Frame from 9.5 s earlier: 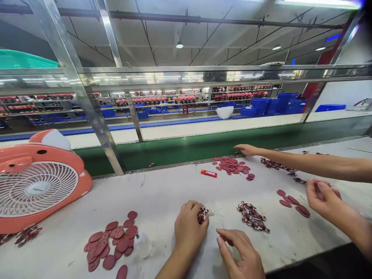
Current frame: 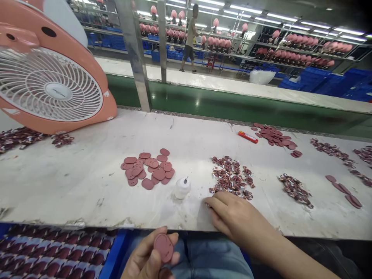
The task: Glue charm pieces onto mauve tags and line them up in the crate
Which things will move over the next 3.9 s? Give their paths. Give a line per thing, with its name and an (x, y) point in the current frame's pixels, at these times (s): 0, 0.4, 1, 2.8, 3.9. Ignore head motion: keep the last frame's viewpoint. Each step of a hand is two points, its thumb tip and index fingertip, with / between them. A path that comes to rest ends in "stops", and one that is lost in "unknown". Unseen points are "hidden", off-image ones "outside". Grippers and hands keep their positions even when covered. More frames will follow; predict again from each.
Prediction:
mauve oval tag: hidden (170, 266) (174, 276) outside outside
small dark red figure charm: (208, 205) (206, 249) (193, 273) outside outside
right hand: (215, 209)/(204, 208) (208, 259)/(199, 239) (196, 278)/(181, 278) unknown

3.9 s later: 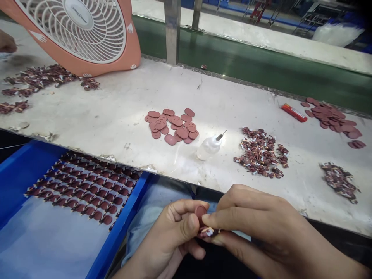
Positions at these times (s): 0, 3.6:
mauve oval tag: (201, 216) (20, 203)
small dark red figure charm: (208, 232) (11, 204)
left hand: (199, 214)/(204, 211) (84, 170)/(71, 159)
right hand: (216, 231)/(203, 236) (213, 172)/(234, 152)

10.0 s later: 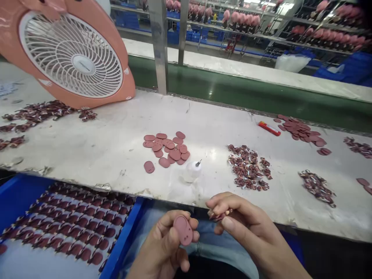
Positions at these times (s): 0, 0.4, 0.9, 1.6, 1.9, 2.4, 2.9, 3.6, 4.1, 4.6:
mauve oval tag: hidden (172, 242) (173, 241) (173, 232) (173, 232) (171, 246) (166, 238) (170, 254) (166, 245) (162, 238)
small dark red figure charm: (219, 214) (209, 224) (182, 237) (177, 232) (177, 234) (176, 262) (173, 251) (179, 278) (171, 259) (164, 244)
right hand: (222, 218)/(214, 217) (214, 234)/(216, 227) (199, 245)/(185, 237) (194, 241)/(183, 238) (197, 241)/(184, 240) unknown

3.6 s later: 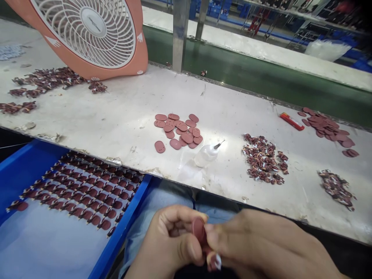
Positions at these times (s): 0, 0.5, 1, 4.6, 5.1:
mauve oval tag: (199, 232) (193, 222) (188, 214) outside outside
small dark red figure charm: (212, 259) (202, 238) (194, 221) outside outside
mauve oval tag: (160, 146) (160, 146) (160, 146) (155, 149) (184, 208)

